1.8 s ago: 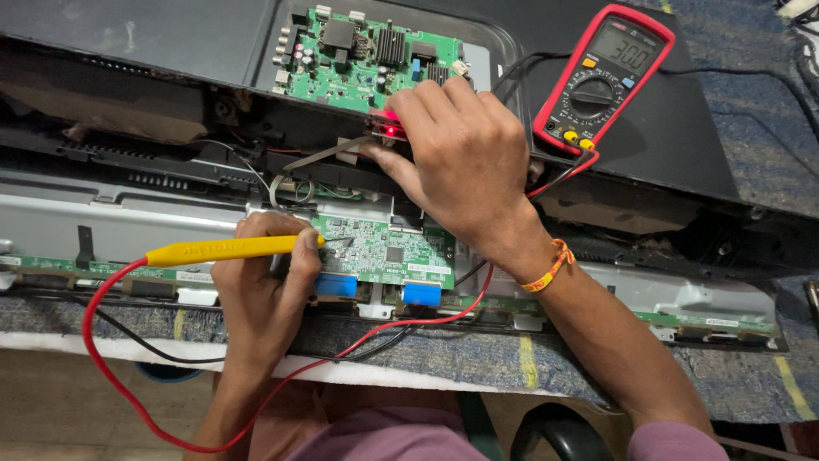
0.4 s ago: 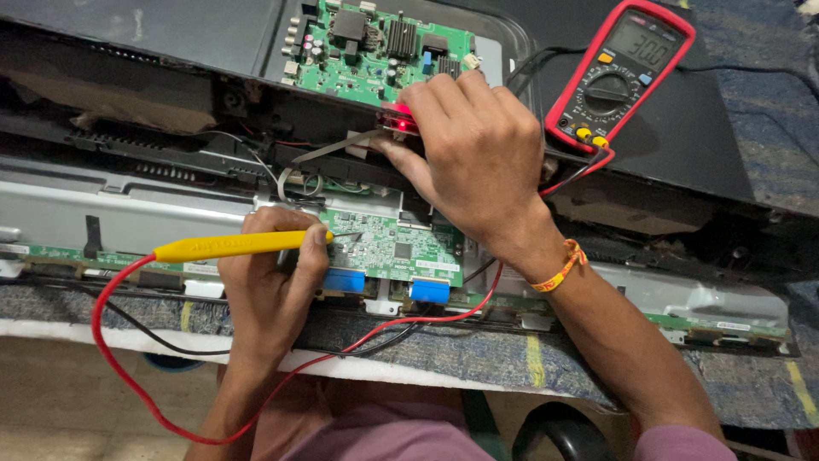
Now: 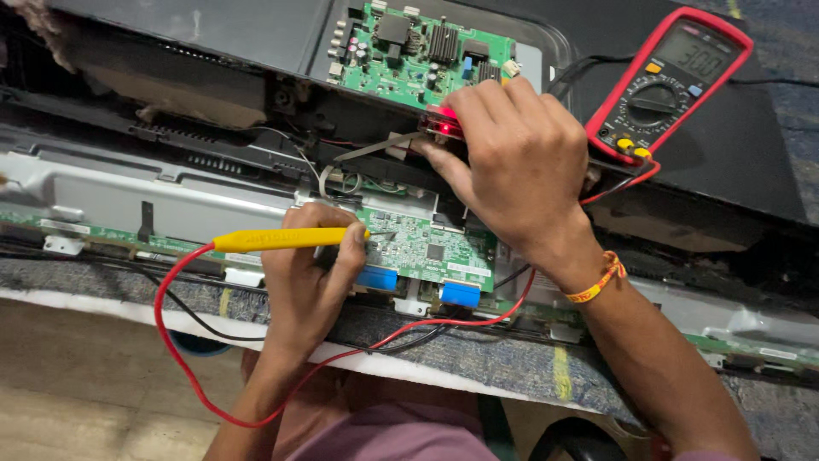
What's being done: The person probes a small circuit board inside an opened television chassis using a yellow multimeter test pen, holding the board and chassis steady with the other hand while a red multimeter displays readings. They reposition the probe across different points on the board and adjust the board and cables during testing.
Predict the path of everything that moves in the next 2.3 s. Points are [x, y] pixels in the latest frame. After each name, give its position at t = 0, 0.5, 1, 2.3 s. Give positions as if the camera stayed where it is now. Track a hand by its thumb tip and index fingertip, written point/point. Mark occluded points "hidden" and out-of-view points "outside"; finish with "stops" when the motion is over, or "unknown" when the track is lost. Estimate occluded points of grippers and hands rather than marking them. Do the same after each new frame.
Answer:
yellow test probe with red lead: [289, 238] [280, 221] [283, 221] [287, 221]

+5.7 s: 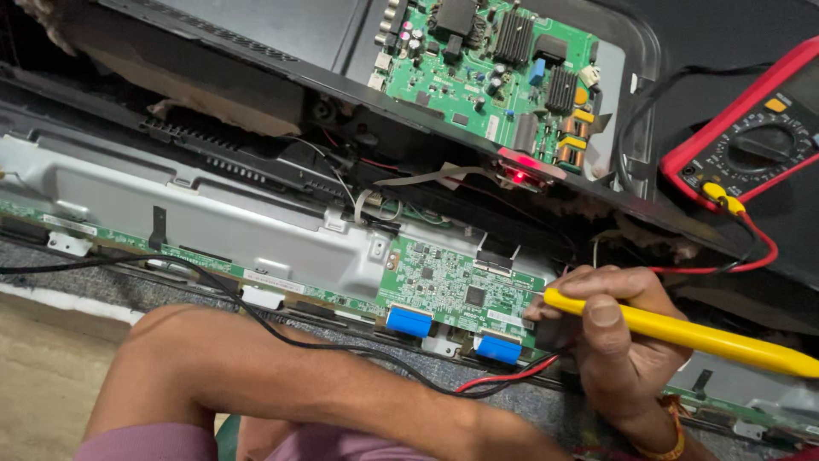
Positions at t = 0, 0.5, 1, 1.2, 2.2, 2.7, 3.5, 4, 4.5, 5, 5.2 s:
yellow test probe with red lead: [685, 334] [659, 335] [626, 332] [620, 333] [603, 340] [622, 342] [623, 350] [706, 385] [716, 401] [704, 406] [698, 402]
right hand: [598, 304]/[576, 294] [565, 294]/[558, 291] [531, 295]/[535, 287] [526, 297]/[532, 286] [508, 306]/[517, 292] [530, 296]/[533, 284] [540, 311]/[537, 286] [626, 358]/[608, 300] [629, 368]/[616, 308] [608, 342]/[591, 316] [600, 335]/[587, 320]

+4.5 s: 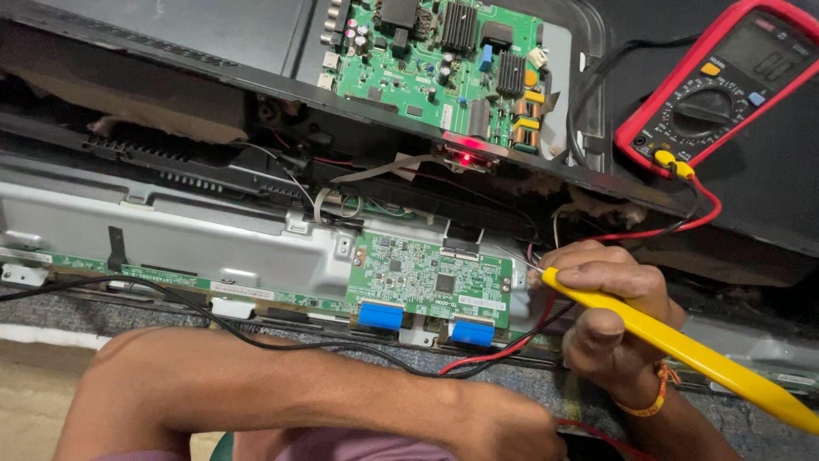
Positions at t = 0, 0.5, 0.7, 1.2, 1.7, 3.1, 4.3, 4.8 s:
yellow test probe with red lead: [678, 347] [668, 353] [663, 350] [638, 347] [630, 334] [621, 328] stops
right hand: [596, 326]/[582, 271] [574, 303]/[559, 282] [566, 298]/[556, 287] [545, 290]/[551, 299] [540, 281]/[549, 293] [529, 274]/[540, 286] stops

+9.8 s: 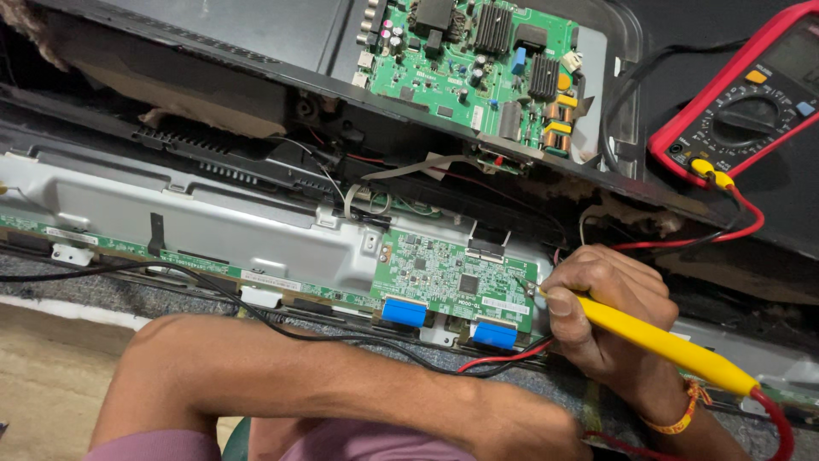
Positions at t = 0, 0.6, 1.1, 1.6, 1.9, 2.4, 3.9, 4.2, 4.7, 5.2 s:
yellow test probe with red lead: [650, 338] [646, 339] [650, 338] [650, 340] [651, 339] [649, 344] [640, 336] [640, 338] [639, 323] [631, 310]
left hand: outside outside outside outside/[546, 459] outside/[546, 460] outside outside/[535, 450] outside/[537, 449] outside/[541, 442] [578, 276]/[516, 260]

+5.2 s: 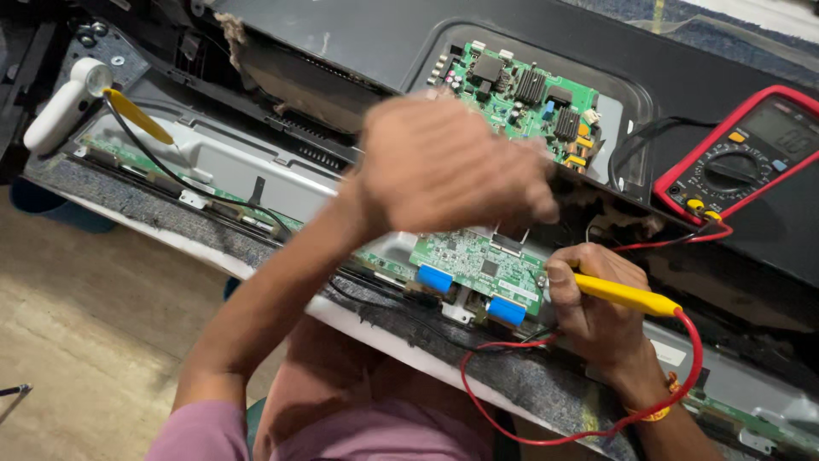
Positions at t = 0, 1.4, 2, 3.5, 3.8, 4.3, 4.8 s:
yellow test probe with red lead: [614, 293] [627, 297] [638, 311] [566, 295] [570, 294] [569, 295] [551, 297]
left hand: [549, 182]/[512, 176] [426, 69]/[415, 77] [425, 72]/[416, 77] [420, 71]/[416, 77] stops
right hand: [552, 261]/[559, 268] [556, 262]/[560, 267] [562, 265]/[562, 259] [499, 261]/[503, 249] [503, 257]/[508, 248] [504, 258]/[508, 249] [485, 272]/[492, 251]

